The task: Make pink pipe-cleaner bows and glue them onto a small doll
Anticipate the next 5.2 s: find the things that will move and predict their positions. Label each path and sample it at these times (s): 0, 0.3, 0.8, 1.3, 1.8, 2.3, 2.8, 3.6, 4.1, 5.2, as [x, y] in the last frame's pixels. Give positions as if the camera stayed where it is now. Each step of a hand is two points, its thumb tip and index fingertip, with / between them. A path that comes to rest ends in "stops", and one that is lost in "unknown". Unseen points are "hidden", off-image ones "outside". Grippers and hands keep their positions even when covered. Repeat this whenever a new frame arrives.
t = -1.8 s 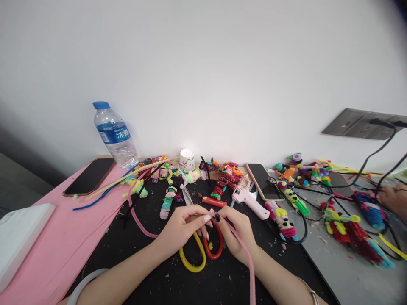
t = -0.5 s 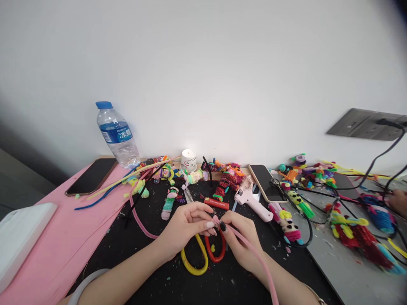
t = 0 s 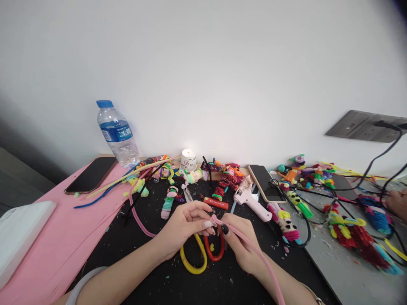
pink pipe cleaner: [258, 252] [253, 257] [253, 258] [256, 249] [256, 239] [247, 212] [246, 210] [230, 207] [230, 207] [211, 182]
left hand: [213, 223]/[213, 213] [216, 226]/[215, 217] [215, 227]/[214, 216] [215, 222]/[215, 213] [207, 230]/[220, 224] [211, 219]/[214, 220] [214, 222]/[214, 227] [217, 229]/[214, 237] [217, 228]/[213, 238] [201, 202]/[200, 209]
right hand: [224, 229]/[221, 240] [222, 229]/[223, 238] [220, 229]/[217, 239] [222, 223]/[223, 236] [223, 219]/[227, 237] [226, 218]/[223, 226] [224, 218]/[222, 228] [222, 220]/[225, 231] [222, 220]/[225, 232] [252, 204]/[256, 188]

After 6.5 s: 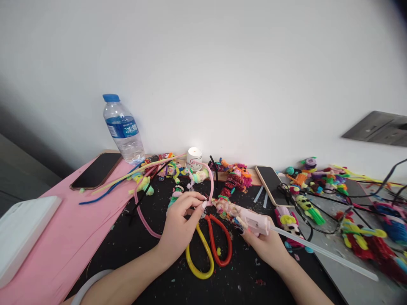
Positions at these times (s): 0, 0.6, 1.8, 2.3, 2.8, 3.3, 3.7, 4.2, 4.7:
pink pipe cleaner: [212, 180] [213, 180] [203, 179] [208, 178] [250, 214] [241, 211] [252, 246] [262, 258] [261, 255]
pink hot glue gun: [245, 217] [245, 217] [248, 216] [256, 195] [259, 206] stops
left hand: [203, 205]/[206, 212] [203, 206]/[205, 213] [197, 196]/[199, 205] [199, 200]/[202, 208] [216, 226]/[221, 233] [219, 234]/[224, 240] [216, 223]/[219, 232] [218, 217]/[224, 222] [221, 222]/[224, 229]
right hand: [241, 225]/[241, 231] [240, 225]/[241, 235] [241, 223]/[239, 222] [261, 207]/[265, 194] [236, 221]/[232, 221] [232, 224]/[227, 226] [234, 232]/[230, 234] [235, 230]/[227, 230] [232, 229]/[229, 232]

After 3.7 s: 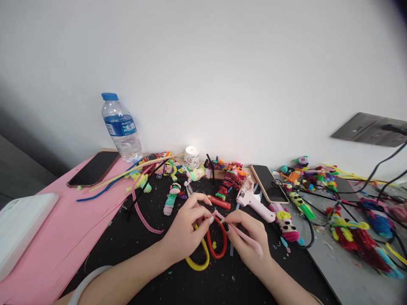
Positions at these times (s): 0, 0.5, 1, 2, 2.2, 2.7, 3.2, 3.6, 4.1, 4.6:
pink pipe cleaner: [245, 237] [254, 247] [253, 245] [256, 239] [254, 236] [256, 234] [254, 232] [252, 238] stops
left hand: [212, 217]/[215, 225] [213, 211]/[219, 216] [216, 215]/[219, 222] [218, 220]/[220, 227] [217, 218]/[218, 226] [215, 219]/[218, 227] [215, 220]/[215, 223] [214, 217]/[212, 229] stops
right hand: [229, 225]/[225, 226] [229, 223]/[222, 223] [227, 222]/[224, 225] [223, 221]/[223, 227] [223, 219]/[220, 215] [222, 222]/[217, 217] [222, 221]/[217, 218] [220, 225]/[216, 223] [221, 221]/[216, 222] [220, 223]/[217, 226]

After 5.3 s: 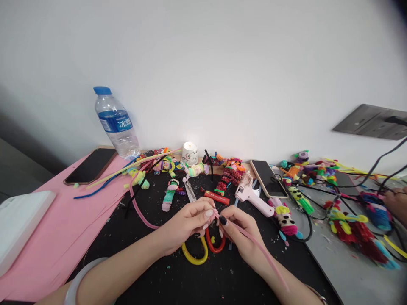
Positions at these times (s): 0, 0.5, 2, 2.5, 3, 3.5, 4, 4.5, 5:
pink pipe cleaner: [252, 240] [260, 230] [206, 173] [204, 173] [201, 173] [206, 173] stops
pink hot glue gun: [251, 196] [251, 196] [246, 191] [248, 189] [262, 188] [243, 207] stops
left hand: [215, 211]/[213, 223] [213, 215]/[217, 223] [199, 192]/[201, 193] [197, 190]/[198, 192] [200, 193]/[203, 193] [201, 195]/[200, 198] stops
right hand: [222, 220]/[222, 229] [226, 214]/[230, 229] [254, 194]/[257, 186] [253, 200]/[255, 187] [251, 193]/[250, 187] [236, 214]/[233, 215] [235, 214]/[232, 214] [235, 213]/[229, 209] [233, 216]/[231, 217]

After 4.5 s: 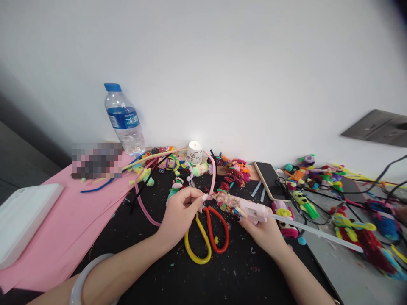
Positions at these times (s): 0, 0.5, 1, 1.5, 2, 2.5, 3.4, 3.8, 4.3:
pink pipe cleaner: [214, 175] [211, 175] [208, 179] [203, 177] [212, 179] [243, 208] [243, 218] [203, 235] [206, 234]
pink hot glue gun: [248, 209] [247, 211] [240, 212] [263, 192] [251, 190] [255, 196] stops
left hand: [205, 196]/[205, 202] [206, 195]/[206, 201] [206, 195]/[205, 202] [200, 189]/[201, 192] [206, 196]/[207, 200] [217, 219]/[219, 226] [212, 207]/[211, 214] [211, 205]/[210, 212] [213, 203]/[211, 209]
right hand: [240, 215]/[234, 210] [238, 217]/[236, 219] [233, 218]/[240, 224] [255, 196]/[258, 189] [255, 196]/[256, 187] [237, 213]/[235, 213] [231, 222]/[224, 218] [222, 230]/[215, 221] [227, 231]/[219, 221]

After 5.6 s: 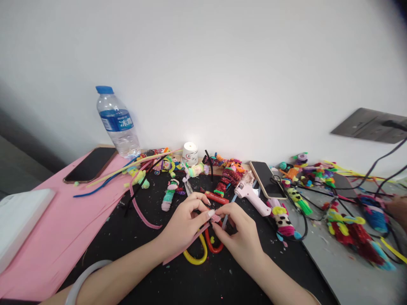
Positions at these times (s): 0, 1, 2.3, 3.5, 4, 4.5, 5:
pink pipe cleaner: [194, 238] [222, 241] [221, 241] [228, 250] [235, 240] [236, 246] [236, 251]
left hand: [213, 211]/[212, 220] [209, 214]/[214, 205] [209, 212]/[209, 221] [218, 226]/[212, 237] [214, 215]/[215, 204] [212, 214]/[217, 213] [211, 214]/[217, 214]
right hand: [218, 221]/[216, 219] [219, 215]/[220, 218] [211, 220]/[216, 222] [216, 223]/[221, 229] [221, 214]/[219, 215] [219, 218]/[220, 221] [220, 220]/[220, 226]

